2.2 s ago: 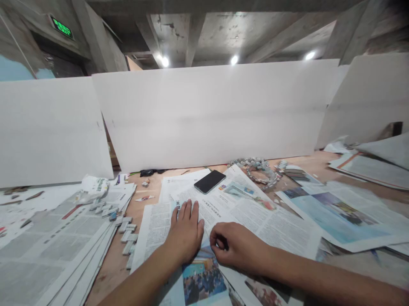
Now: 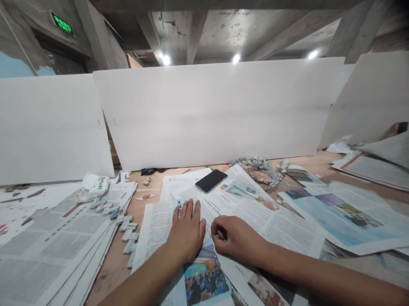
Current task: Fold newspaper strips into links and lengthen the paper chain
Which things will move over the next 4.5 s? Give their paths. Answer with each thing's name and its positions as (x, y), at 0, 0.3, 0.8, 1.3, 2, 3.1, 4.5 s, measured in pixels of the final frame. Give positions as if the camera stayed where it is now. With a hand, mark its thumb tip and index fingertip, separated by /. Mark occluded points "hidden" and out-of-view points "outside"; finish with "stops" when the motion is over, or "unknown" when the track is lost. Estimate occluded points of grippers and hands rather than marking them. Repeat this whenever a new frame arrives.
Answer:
right hand: (220, 237)/(217, 239) (221, 235)/(217, 238) (221, 232)/(219, 235) (263, 175)/(264, 180) (212, 229)/(212, 232) (215, 232)/(213, 234) unknown

